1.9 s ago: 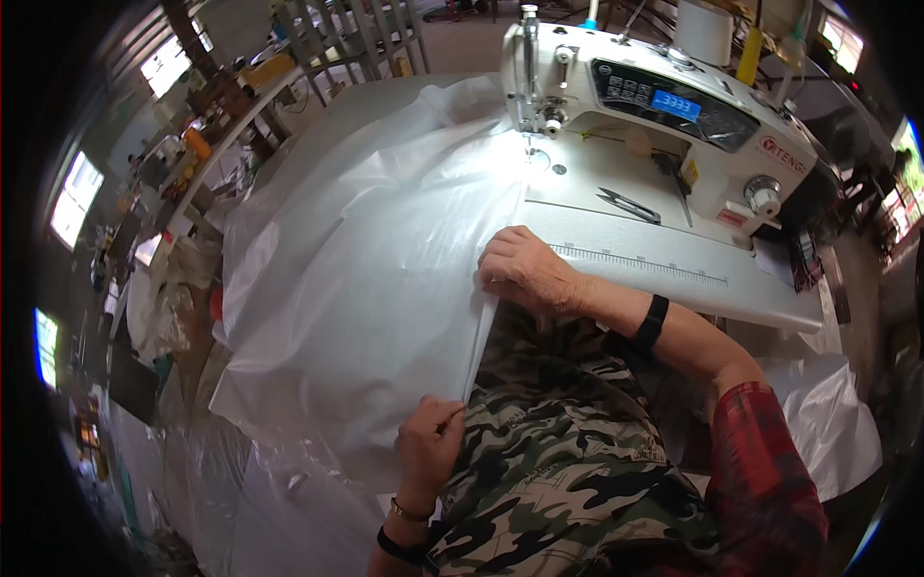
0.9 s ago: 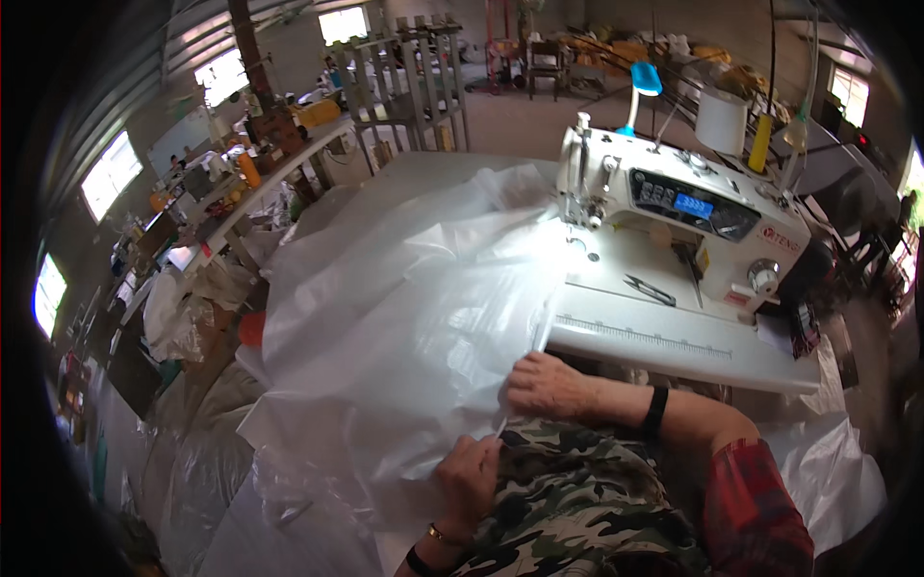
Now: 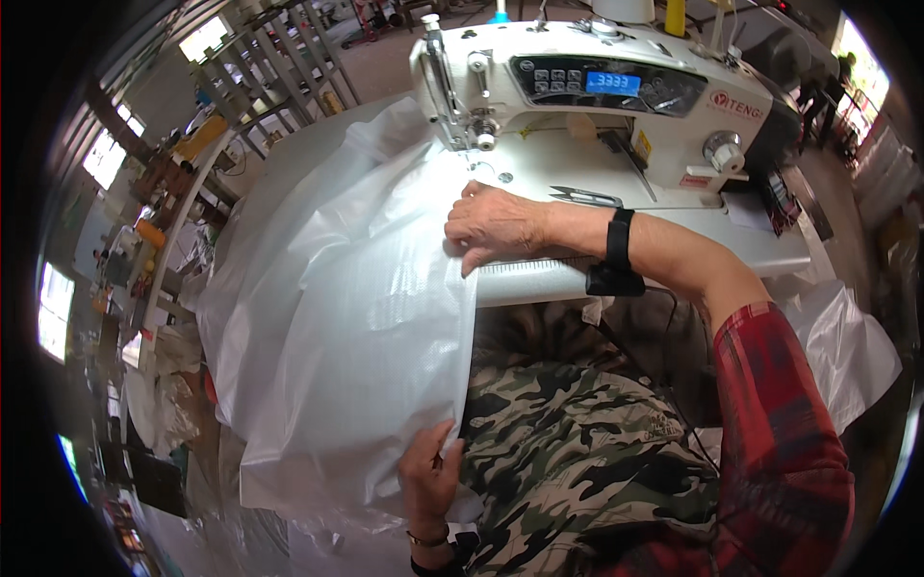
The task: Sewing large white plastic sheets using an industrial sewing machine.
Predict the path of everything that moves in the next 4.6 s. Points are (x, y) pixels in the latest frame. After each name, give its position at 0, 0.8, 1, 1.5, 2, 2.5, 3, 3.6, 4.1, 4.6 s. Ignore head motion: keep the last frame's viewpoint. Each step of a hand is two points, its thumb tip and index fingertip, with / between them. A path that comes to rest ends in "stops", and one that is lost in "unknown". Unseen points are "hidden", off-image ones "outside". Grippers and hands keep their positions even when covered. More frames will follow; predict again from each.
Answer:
large white plastic sheet: (349, 317) (361, 290) (357, 280) (334, 274) (343, 305) (361, 298) (394, 316) (395, 330) (423, 338) (430, 336)
left hand: (452, 440)/(450, 424) (482, 385)/(477, 390) (479, 339)/(467, 348) (473, 225)/(464, 233) (384, 267)/(372, 246) (372, 256)/(376, 242) (364, 255)/(374, 249) (356, 270)/(362, 259) (462, 403)/(470, 351) (468, 372)/(469, 368)
right hand: (471, 278)/(470, 246) (469, 252)/(478, 211) (468, 257)/(471, 207) (478, 230)/(473, 206) (483, 227)/(473, 202) (449, 379)/(473, 377) (594, 380)/(591, 366) (436, 311)/(437, 322) (506, 436)/(506, 451) (513, 431)/(526, 450)

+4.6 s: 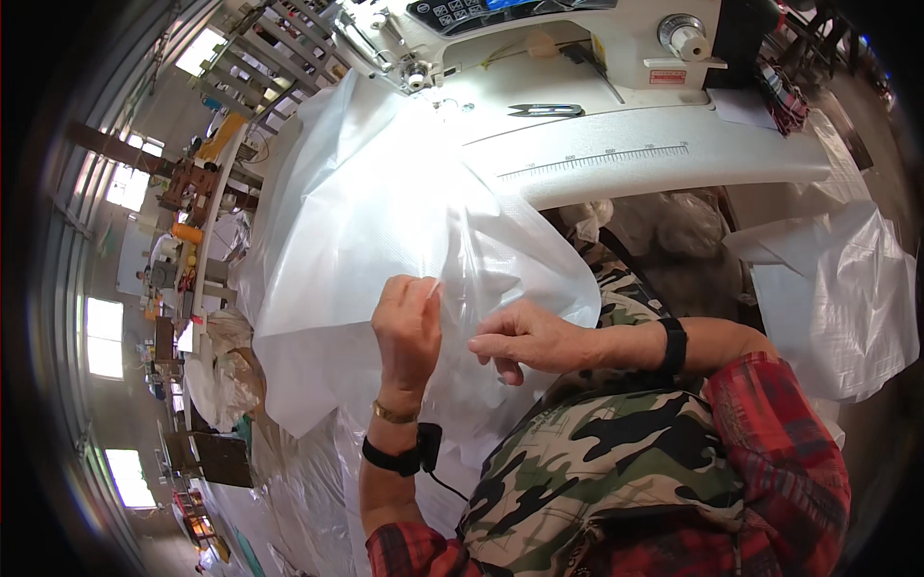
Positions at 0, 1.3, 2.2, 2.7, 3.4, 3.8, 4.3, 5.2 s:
large white plastic sheet: (397, 260) (396, 252) (371, 237) (336, 205) (344, 274) (340, 292) stops
left hand: (437, 291)/(437, 286) (435, 279)/(443, 290) (441, 288)/(444, 293) (386, 261)/(378, 267) (459, 313)/(466, 315) (467, 312)/(436, 294) (451, 317)/(436, 288) (438, 307)/(436, 293)
right hand: (471, 344)/(493, 366) (566, 259)/(580, 252) (455, 374)/(456, 361) (344, 373)/(334, 363) (469, 291)/(449, 286) (475, 301)/(466, 294) (454, 270)/(451, 261) (452, 186)/(447, 155)

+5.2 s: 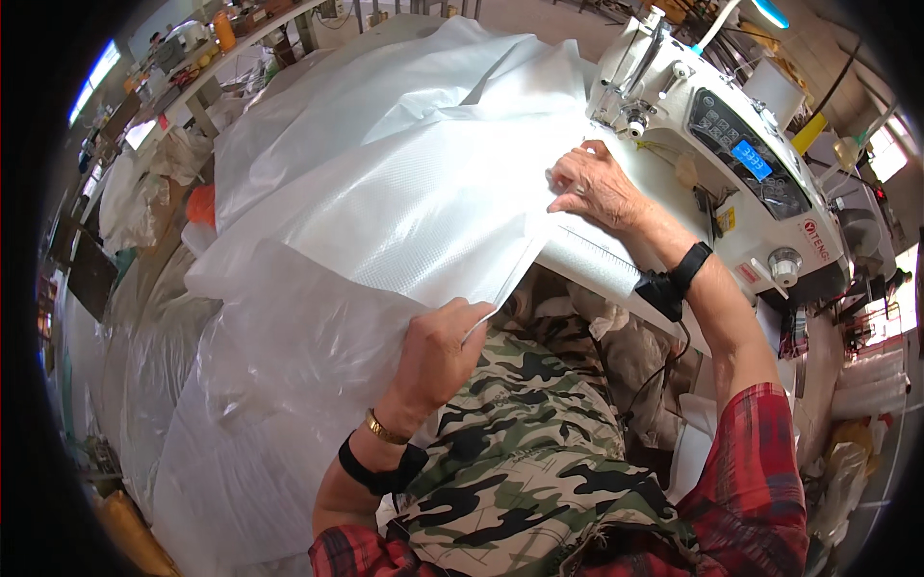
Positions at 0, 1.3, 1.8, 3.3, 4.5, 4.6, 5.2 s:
large white plastic sheet: (375, 231) (432, 148) (441, 162) (442, 141) (403, 189) (407, 183) (431, 174)
left hand: (483, 324)/(489, 309) (551, 210)/(542, 213) (542, 207)/(544, 187) (521, 176)/(521, 160) (384, 287)/(397, 267) (287, 152)/(297, 139) (409, 123)/(390, 110)
right hand: (548, 218)/(561, 187) (564, 202)/(571, 180) (576, 179)/(570, 174) (558, 188)/(558, 179) (570, 192)/(577, 173) (572, 194)/(579, 172) (577, 201)/(578, 173)

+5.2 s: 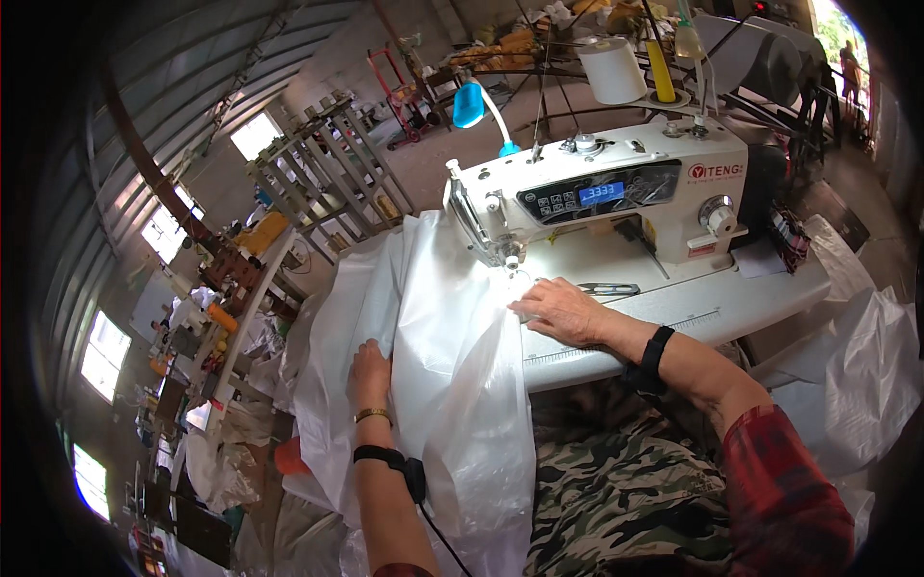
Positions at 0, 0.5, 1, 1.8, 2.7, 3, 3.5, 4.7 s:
large white plastic sheet: (426, 375) (421, 428) (437, 445) (404, 435) (442, 438) (426, 450) (413, 458) (416, 434)
left hand: (391, 346)/(373, 343) (374, 489)/(373, 494) (372, 479)/(355, 460) (367, 474)/(367, 455) (375, 464)/(375, 451) (533, 452)/(526, 440) (447, 457)/(435, 451) (380, 487)/(369, 479)
right hand: (529, 324)/(515, 303) (522, 312)/(523, 312) (524, 416)/(519, 397) (531, 486)/(506, 481) (621, 482)/(622, 471) (589, 504)/(583, 494) (585, 507)/(583, 495) (603, 495)/(595, 485)

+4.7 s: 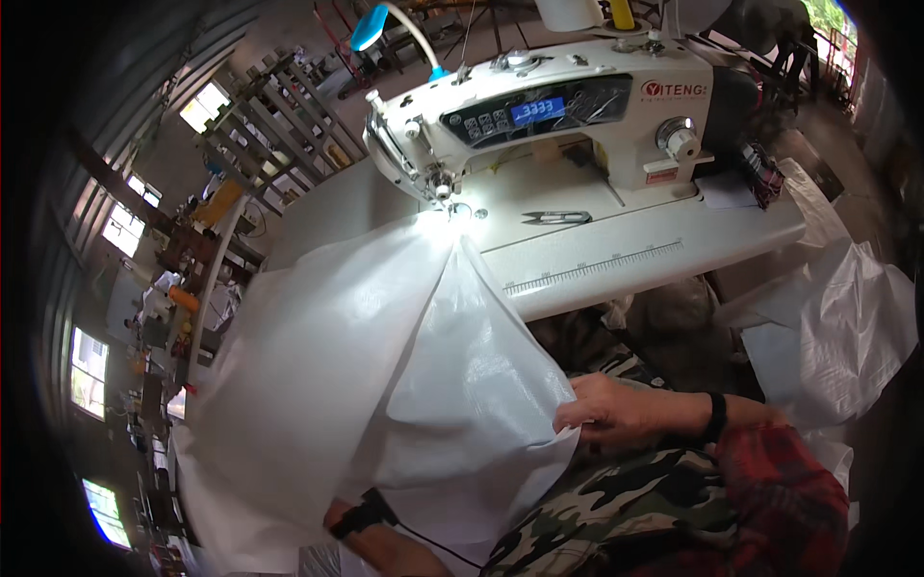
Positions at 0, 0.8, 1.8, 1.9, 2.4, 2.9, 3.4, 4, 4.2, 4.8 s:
large white plastic sheet: (372, 382) (394, 383) (387, 384) (382, 385) (378, 404) (383, 393) (398, 379) (415, 377) stops
right hand: (567, 441)/(558, 431) (588, 424)/(585, 415) (522, 453)/(530, 465) (550, 438)/(557, 450) (532, 409)/(526, 399) (517, 451)/(524, 436) (513, 447)/(517, 434) (526, 449)/(515, 443) (532, 476)/(521, 471) (553, 380)/(554, 366)

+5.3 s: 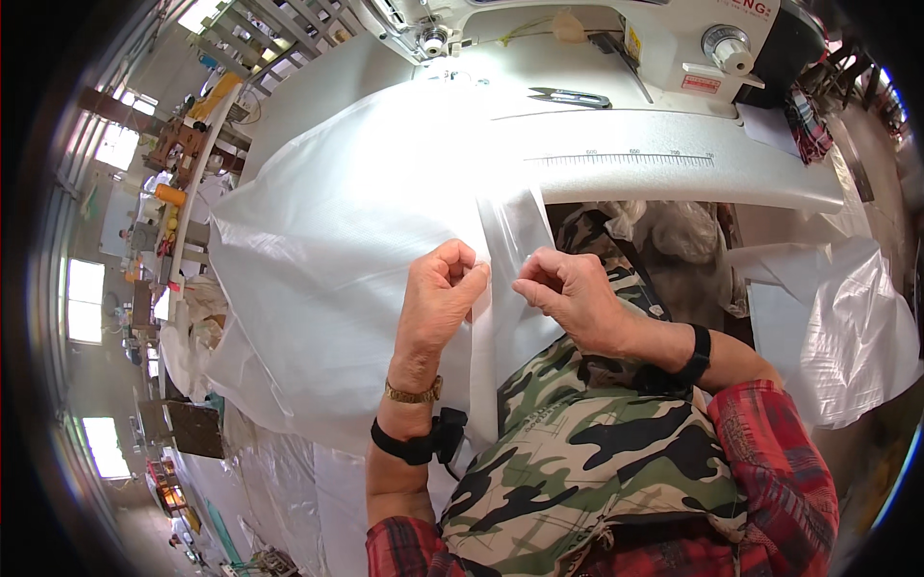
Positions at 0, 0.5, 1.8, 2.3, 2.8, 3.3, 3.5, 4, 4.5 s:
large white plastic sheet: (368, 260) (359, 261) (355, 258) (354, 265) (343, 260) (332, 248) (327, 211) (312, 259) (325, 245)
left hand: (484, 263)/(479, 274) (480, 268)/(478, 281) (458, 250)/(463, 262) (457, 245)/(463, 257) (461, 254)/(465, 266) (425, 257)/(420, 272) (387, 235)/(381, 246) (411, 297)/(412, 297) (431, 294)/(428, 298)
right hand: (518, 286)/(527, 283) (490, 294)/(498, 285) (497, 290)/(507, 279) (511, 269)/(523, 282) (477, 324)/(496, 316) (457, 283)/(468, 269) (405, 311)/(399, 299) (412, 354)/(415, 346) (463, 121)/(467, 117)

